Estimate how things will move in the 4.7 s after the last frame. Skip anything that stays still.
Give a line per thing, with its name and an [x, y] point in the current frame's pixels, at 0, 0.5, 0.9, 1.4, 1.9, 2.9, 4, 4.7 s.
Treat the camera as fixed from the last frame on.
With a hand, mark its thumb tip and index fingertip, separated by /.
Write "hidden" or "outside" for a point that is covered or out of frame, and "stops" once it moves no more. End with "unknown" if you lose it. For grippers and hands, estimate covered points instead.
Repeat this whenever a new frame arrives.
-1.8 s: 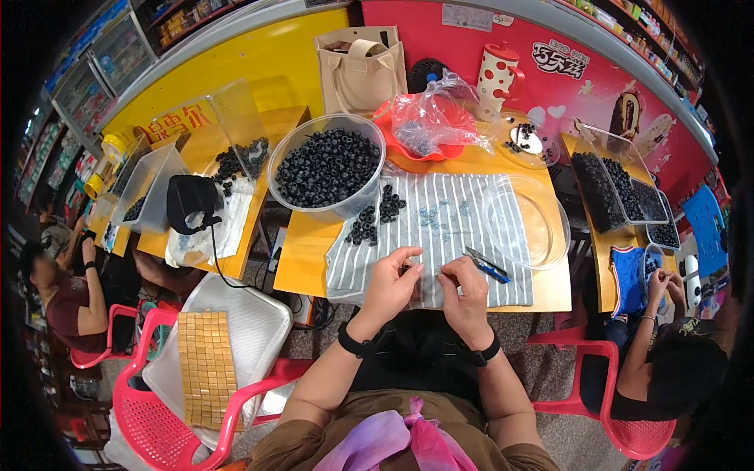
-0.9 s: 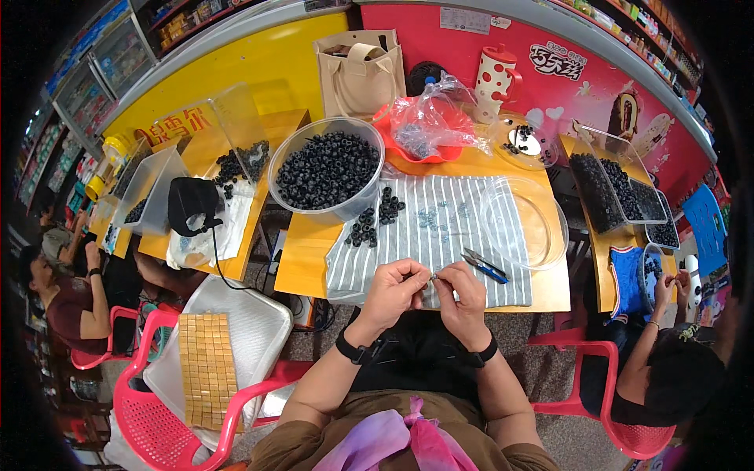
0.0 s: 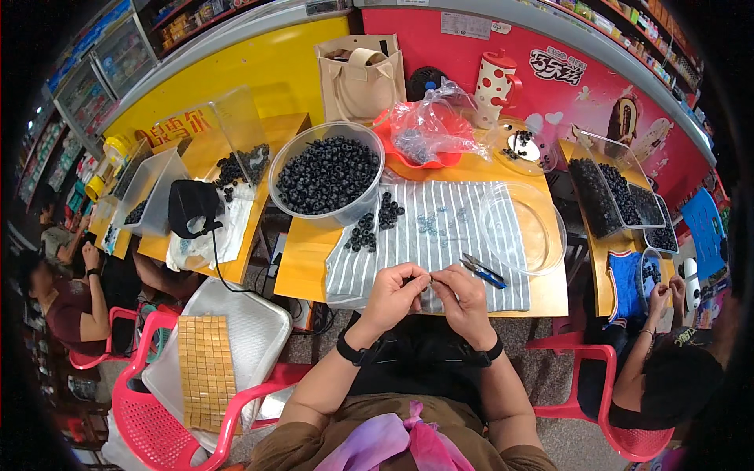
tiny metal spring: [430, 277] [433, 279] [435, 279] [437, 276] [445, 274] [438, 276] [436, 320] [417, 329]
left hand: [427, 275]/[430, 282] [428, 273]/[430, 283] [430, 274]/[431, 284] [430, 278]/[435, 274] [425, 269]/[427, 272] [387, 277]/[392, 272] [416, 327]/[422, 313] [412, 326]/[418, 316]
right hand: [437, 283]/[435, 278] [439, 285]/[439, 281] [442, 284]/[442, 282] [443, 281]/[441, 282] [450, 275]/[451, 273] [442, 278]/[450, 279] [442, 325]/[443, 319] [424, 334]/[421, 331]

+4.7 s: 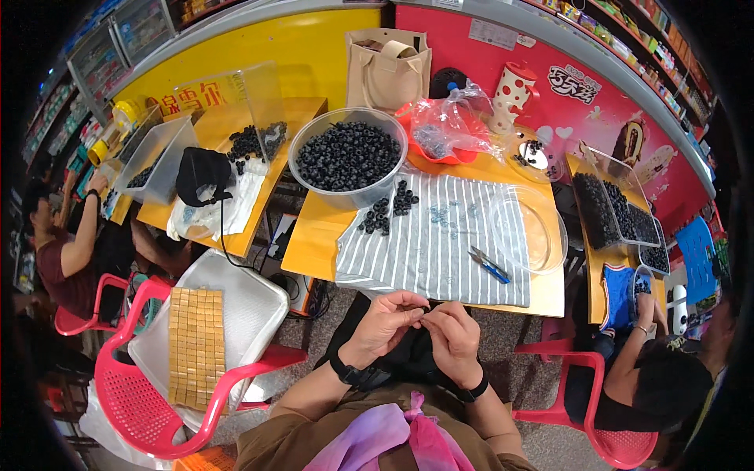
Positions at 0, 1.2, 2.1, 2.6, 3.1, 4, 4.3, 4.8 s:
small black plastic ring: [425, 310] [388, 295] [407, 307] [424, 320] [426, 325] [431, 326] [430, 327] [429, 333]
left hand: [418, 312]/[424, 303] [380, 301]/[385, 286] [399, 305]/[405, 296] [416, 318]/[422, 308] [419, 321]/[426, 312] [424, 325]/[432, 307] [423, 327]/[429, 320] [424, 331]/[435, 305]
right hand: [430, 320]/[429, 316] [404, 248]/[406, 237] [414, 314]/[420, 308] [425, 329]/[435, 324] [426, 333]/[437, 329] [430, 335]/[439, 323] [425, 337]/[439, 331] [425, 343]/[439, 334]

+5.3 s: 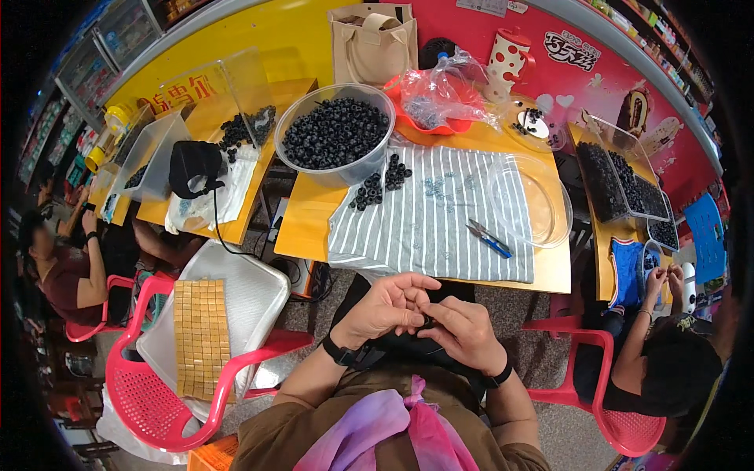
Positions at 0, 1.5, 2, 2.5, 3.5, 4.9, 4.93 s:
small black plastic ring: [426, 318] hidden hidden hidden [524, 222] stops
small black plastic ring: hidden hidden hidden hidden [423, 239] [416, 275] [415, 276]
left hand: [424, 319]/[436, 285] [421, 315]/[433, 282] [422, 291]/[432, 275] [401, 278]/[410, 269] [389, 275]/[399, 267] [407, 276]/[420, 269] [408, 277]/[421, 269]
right hand: [424, 331]/[428, 306] [420, 329]/[422, 299] [498, 250]/[500, 242] [498, 206]/[498, 197] [450, 230]/[446, 216] [424, 279]/[422, 271] [423, 280]/[421, 273]

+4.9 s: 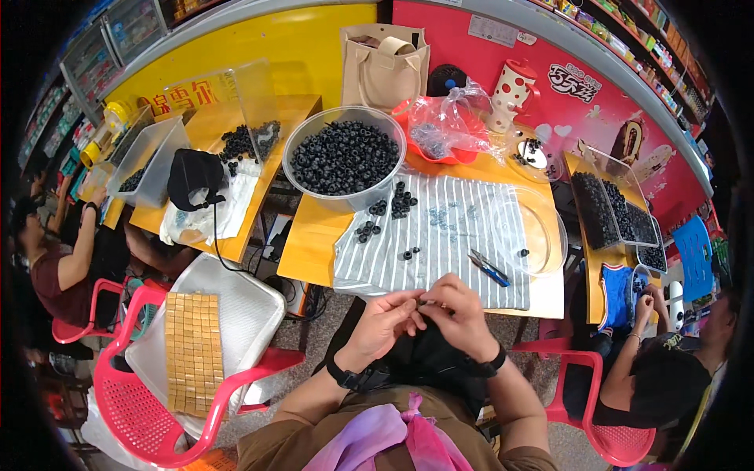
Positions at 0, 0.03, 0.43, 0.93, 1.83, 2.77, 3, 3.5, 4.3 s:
small black plastic ring: [422, 303] [421, 303] [409, 305] [409, 306] [401, 300] [425, 310] [427, 314] [425, 316] [427, 322]
small black plastic ring: [416, 250] [416, 250] [416, 250] [416, 250] [418, 250] [431, 309] [434, 309] hidden hidden
left hand: [412, 303]/[424, 296] [413, 303]/[425, 296] [403, 307]/[408, 295] [401, 308]/[408, 297] [392, 301]/[401, 287] [416, 311]/[422, 300] [418, 315]/[424, 304] [419, 316]/[425, 291] [421, 321]/[430, 285]
right hand: [428, 306]/[428, 299] [427, 307]/[427, 301] [428, 278]/[427, 273] [422, 310]/[426, 305] [430, 255]/[426, 248] [436, 312]/[434, 307] [433, 319]/[435, 316] [431, 326]/[429, 311] [425, 334]/[419, 312]

